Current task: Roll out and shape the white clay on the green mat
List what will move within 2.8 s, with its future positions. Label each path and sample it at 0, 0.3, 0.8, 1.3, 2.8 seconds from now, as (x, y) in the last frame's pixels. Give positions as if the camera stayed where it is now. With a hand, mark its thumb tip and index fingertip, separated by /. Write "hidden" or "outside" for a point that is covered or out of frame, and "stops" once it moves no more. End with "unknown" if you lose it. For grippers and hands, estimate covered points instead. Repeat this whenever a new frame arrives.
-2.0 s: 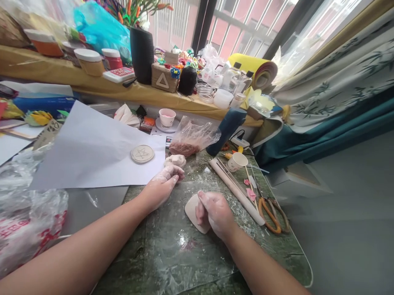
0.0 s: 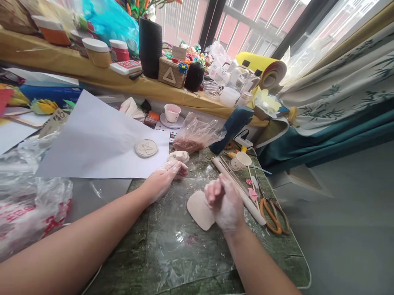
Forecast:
left hand: (183, 164)/(187, 171) (184, 165)/(187, 171) (197, 204)/(200, 191) (199, 224)/(205, 192) (181, 162)/(188, 174)
right hand: (211, 175)/(209, 195) (207, 177)/(205, 198) (245, 187)/(240, 200) (218, 196)/(218, 227) (212, 183)/(211, 206)

